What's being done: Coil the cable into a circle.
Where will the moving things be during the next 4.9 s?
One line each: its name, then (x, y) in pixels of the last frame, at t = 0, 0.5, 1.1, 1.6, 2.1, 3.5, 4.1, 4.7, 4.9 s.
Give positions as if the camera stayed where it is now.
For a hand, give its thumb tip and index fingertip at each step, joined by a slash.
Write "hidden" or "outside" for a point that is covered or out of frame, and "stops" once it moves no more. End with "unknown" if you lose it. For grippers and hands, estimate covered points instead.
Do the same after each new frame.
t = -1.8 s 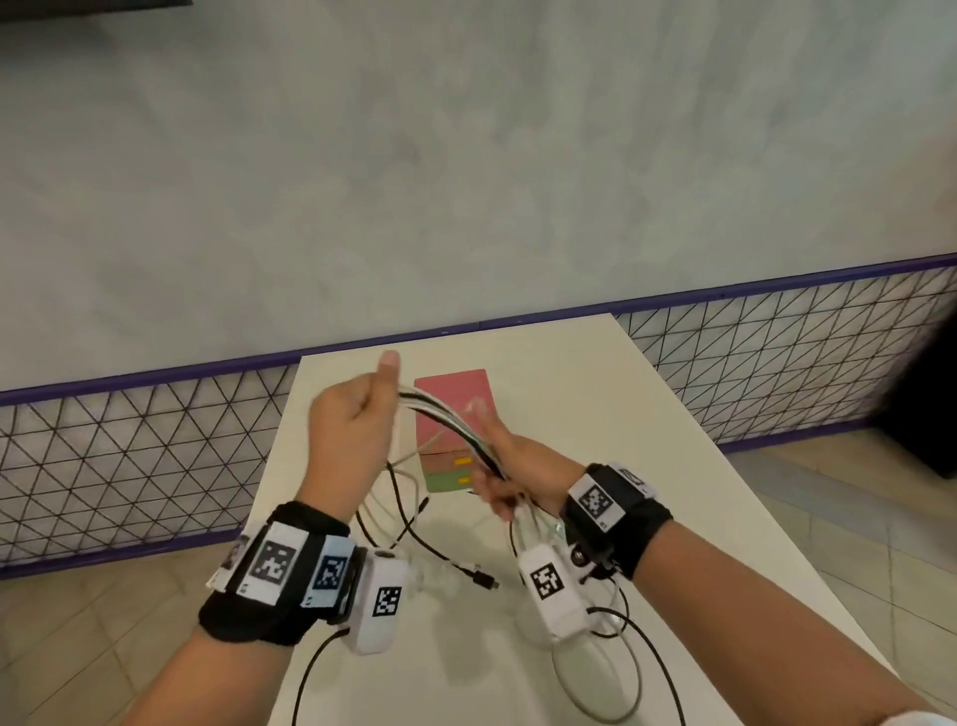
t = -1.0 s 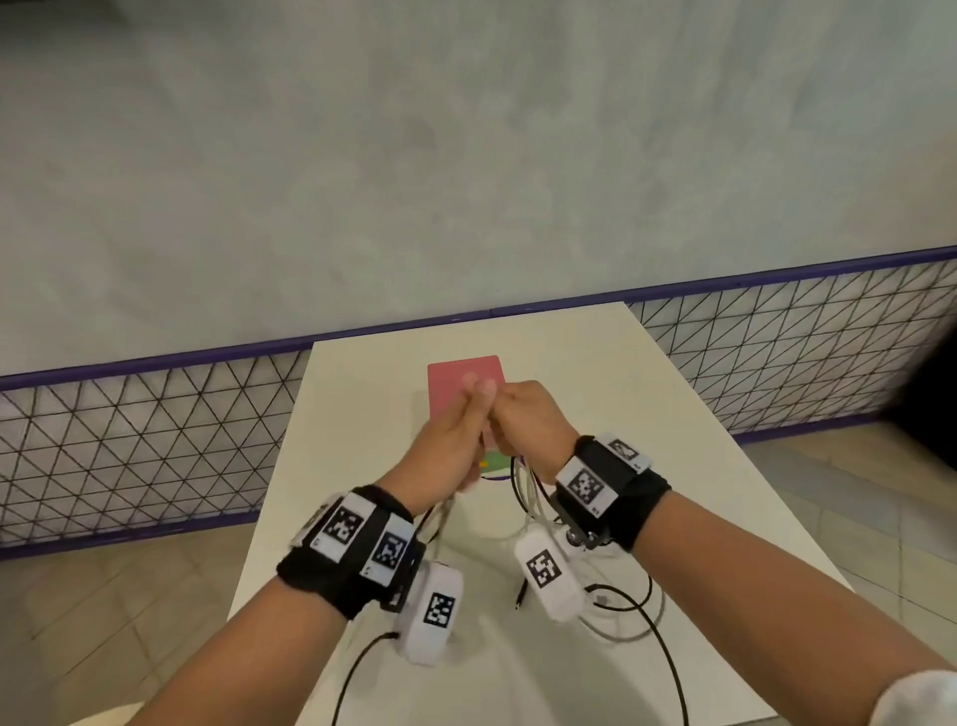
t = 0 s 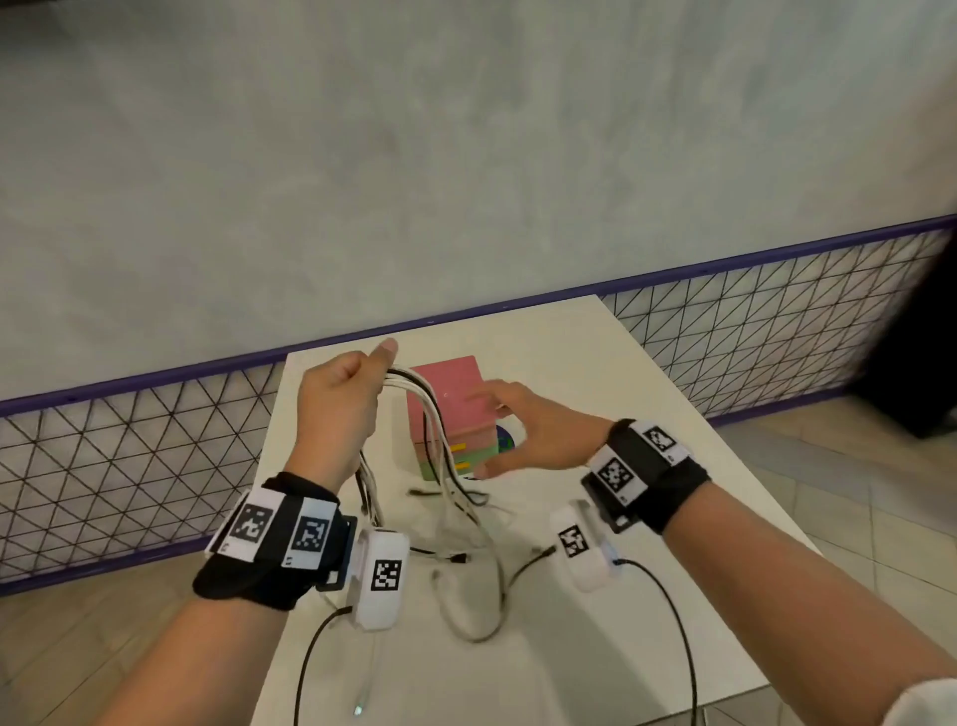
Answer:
bundle of black and white cables: (431, 427) (414, 433) (368, 432) (455, 462) (463, 436) (418, 408) (477, 429) (495, 341) (501, 378)
left hand: (386, 340)/(351, 389) (351, 332)/(325, 373) (256, 327)/(247, 356) (434, 355)/(420, 409) (439, 450)/(418, 505) (306, 353)/(282, 377) (461, 386)/(411, 427) (432, 352)/(414, 403) (467, 357)/(449, 373)
right hand: (482, 479)/(471, 399) (458, 496)/(458, 511) (681, 465)/(672, 468) (438, 346)/(409, 413) (476, 391)/(515, 398) (579, 445)/(619, 473) (519, 402)/(517, 408) (540, 291)/(566, 327) (522, 325)/(526, 331)

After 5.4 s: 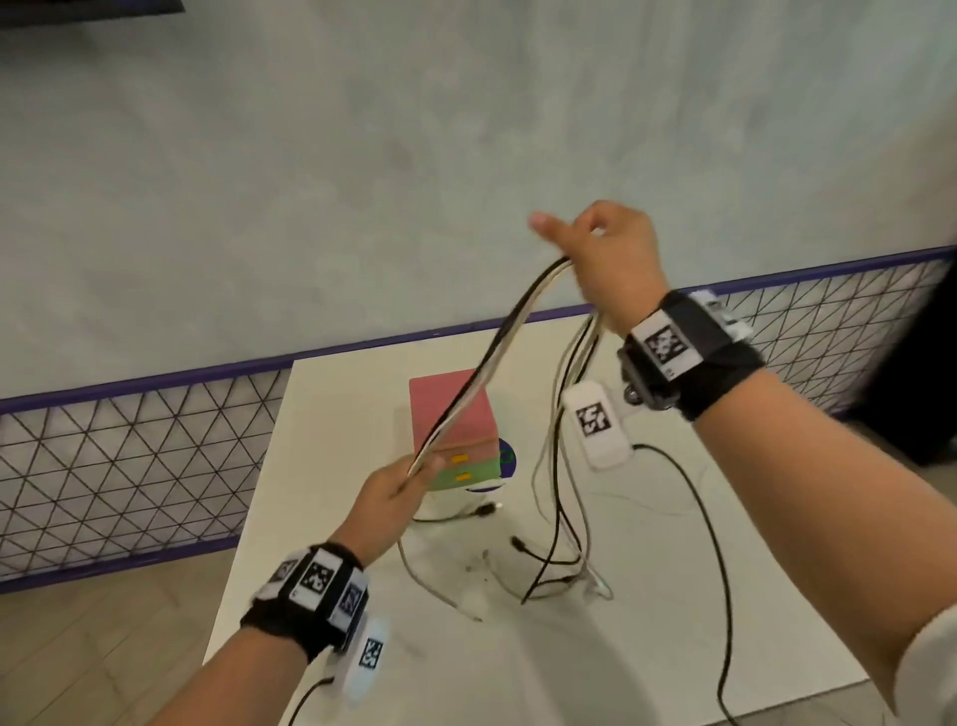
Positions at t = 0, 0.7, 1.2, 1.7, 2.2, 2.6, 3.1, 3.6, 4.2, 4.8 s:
bundle of black and white cables: (516, 322) (472, 457) (531, 463) (545, 471) (428, 484) (505, 533) (454, 451) (461, 460) (456, 464) (467, 458)
left hand: (447, 456)/(446, 483) (369, 454)/(348, 489) (416, 454)/(407, 487) (448, 498)/(454, 516) (457, 495)/(442, 524) (450, 408)/(466, 464) (433, 417)/(421, 428) (426, 402)/(408, 430) (438, 385)/(440, 426) (405, 408)/(432, 432)
right hand: (520, 218)/(569, 250) (559, 469)/(562, 444) (423, 550)/(416, 535) (423, 526)/(443, 518) (416, 455)/(485, 464) (422, 466)/(438, 482) (426, 458)/(442, 463) (425, 523)/(431, 525) (458, 531)/(477, 528) (443, 488)/(468, 495)

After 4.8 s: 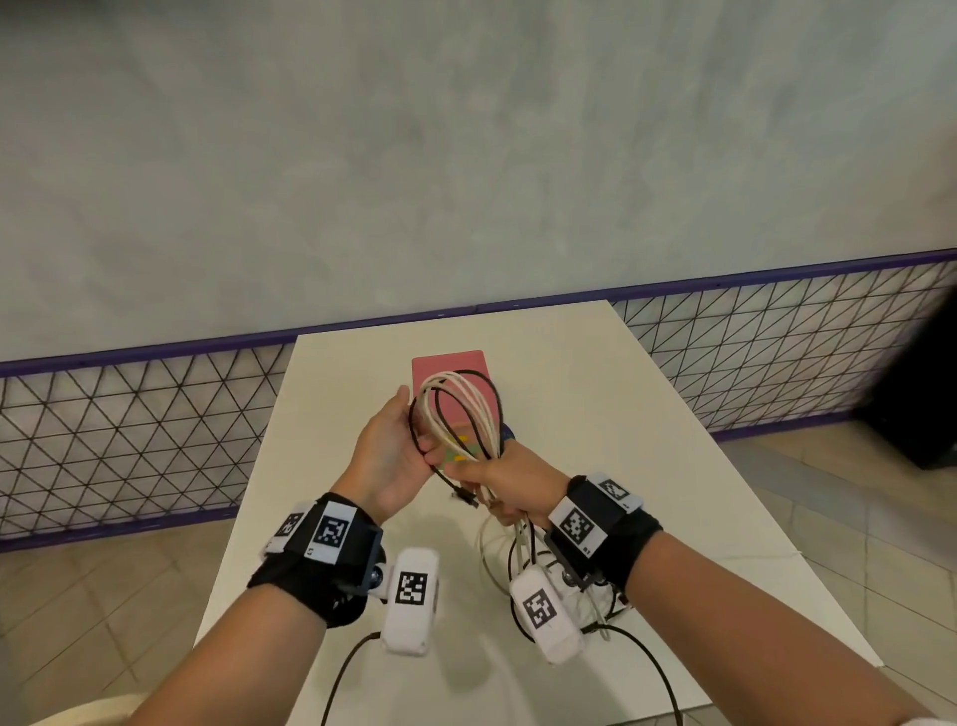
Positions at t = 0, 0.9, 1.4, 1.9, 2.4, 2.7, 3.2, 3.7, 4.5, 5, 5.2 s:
bundle of black and white cables: (467, 437) (472, 434) (458, 412) (401, 432) (460, 452) (457, 464) (460, 460) (465, 451) (365, 380) (400, 379) (371, 390)
left hand: (406, 384)/(433, 409) (423, 352)/(450, 387) (488, 412)/(500, 451) (335, 366)/(355, 390) (423, 381)/(484, 466) (472, 474)/(468, 486) (462, 471)/(472, 479) (516, 468)/(505, 428) (363, 324)/(373, 343) (412, 340)/(424, 370) (352, 326)/(361, 350)
right hand: (441, 466)/(466, 474) (459, 485)/(490, 487) (442, 487)/(462, 486) (468, 494)/(493, 505) (453, 396)/(474, 379) (441, 408)/(463, 407) (449, 388)/(447, 374) (433, 376)/(441, 362) (564, 487)/(579, 503) (429, 453)/(428, 411) (466, 476)/(462, 488)

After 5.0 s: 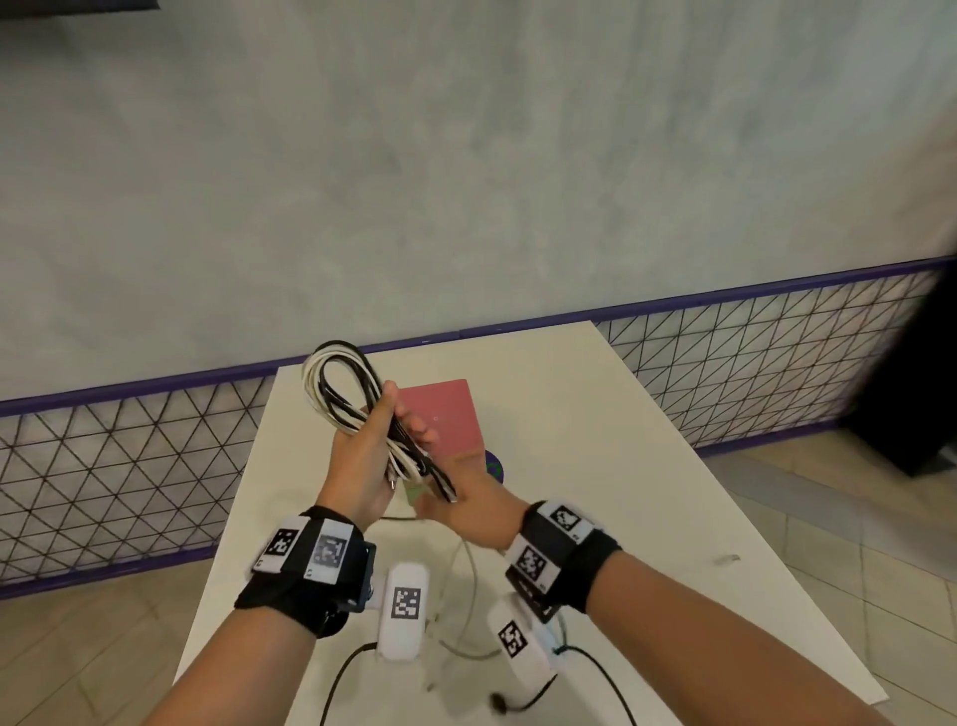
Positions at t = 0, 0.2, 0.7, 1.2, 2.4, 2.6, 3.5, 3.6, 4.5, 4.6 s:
bundle of black and white cables: (377, 422) (347, 434) (424, 486) (446, 508) (428, 473) (396, 448) (477, 530) (481, 540) (449, 470) (449, 468)
left hand: (389, 381)/(401, 413) (325, 369)/(334, 394) (436, 480)/(439, 491) (466, 479)/(493, 515) (472, 458)/(467, 469) (424, 415)/(419, 443) (498, 481)/(503, 522) (518, 526)/(506, 535) (468, 464)/(476, 453) (485, 472)/(486, 461)
right hand: (410, 498)/(408, 452) (450, 518)/(446, 531) (415, 504)/(419, 489) (431, 465)/(475, 452) (463, 406)/(444, 428) (444, 495)/(430, 518) (439, 426)/(428, 414) (434, 430)/(440, 422) (434, 453)/(431, 466) (424, 491)/(418, 485)

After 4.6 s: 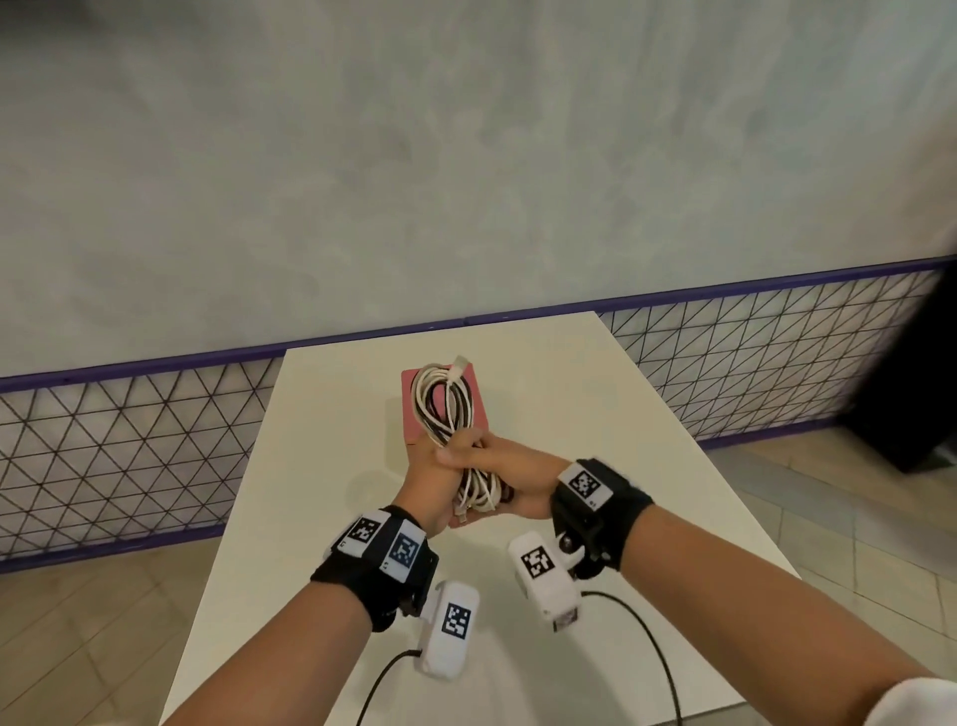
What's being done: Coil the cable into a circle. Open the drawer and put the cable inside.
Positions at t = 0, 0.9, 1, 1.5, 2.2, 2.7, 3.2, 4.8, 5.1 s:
bundle of black and white cables: (456, 437) (466, 464) (460, 458) (468, 460) (491, 398) (491, 398) (490, 398) (445, 477) (446, 488)
green drawer with yellow handle: hidden hidden hidden hidden (451, 465) (455, 483) (456, 498) (455, 486) (455, 486)
left hand: (490, 441)/(491, 433) (459, 371)/(464, 399) (452, 377)/(458, 404) (417, 358)/(459, 385) (453, 469)/(459, 471) (450, 505)/(460, 510) (457, 540)/(468, 542) (428, 434)/(434, 412) (429, 433)/(434, 411)
right hand: (433, 456)/(426, 453) (453, 515)/(467, 500) (468, 506)/(476, 502) (449, 501)/(463, 502) (477, 418)/(487, 416) (478, 418)/(489, 417) (479, 418)/(491, 417) (431, 480)/(437, 473) (420, 465)/(440, 484)

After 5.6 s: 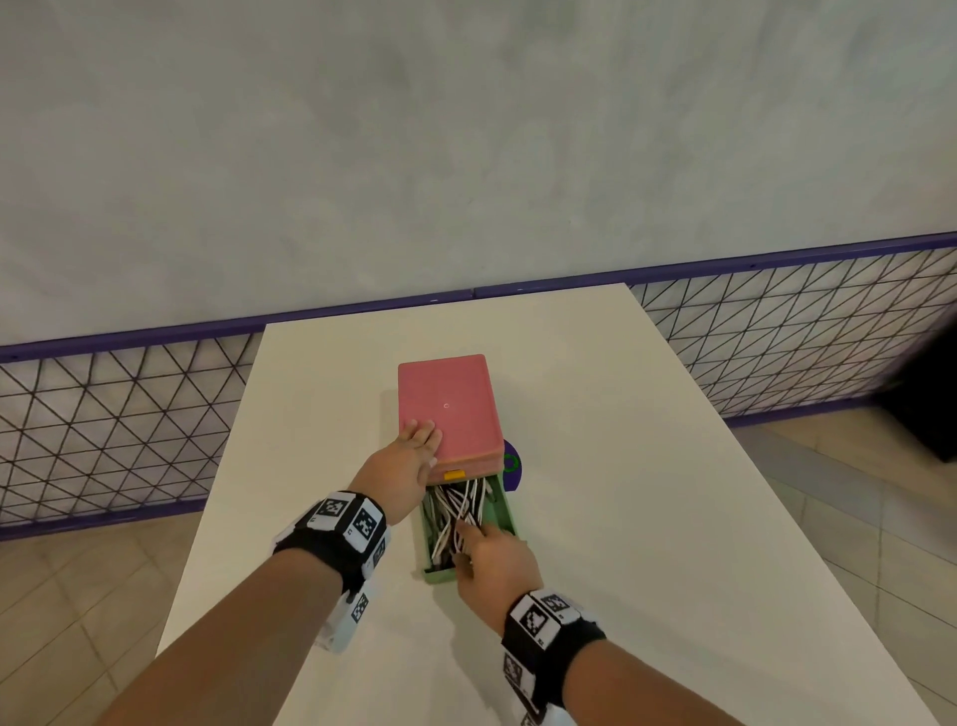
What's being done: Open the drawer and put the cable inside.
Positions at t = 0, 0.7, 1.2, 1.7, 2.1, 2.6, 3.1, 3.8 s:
bundle of black and white cables: (456, 521) (457, 519) (457, 517) (459, 495) (453, 505) (449, 504) (456, 490) hidden
green drawer with yellow handle: (467, 528) (467, 528) (464, 525) (456, 516) (463, 515) (456, 512) (461, 498) (463, 483)
right hand: (458, 554)/(454, 520) (478, 562)/(468, 563) (516, 612)/(508, 594) (454, 554)/(425, 528) (480, 581)/(466, 557) (466, 553)/(463, 539) (468, 509)/(471, 534) (462, 491)/(459, 507)

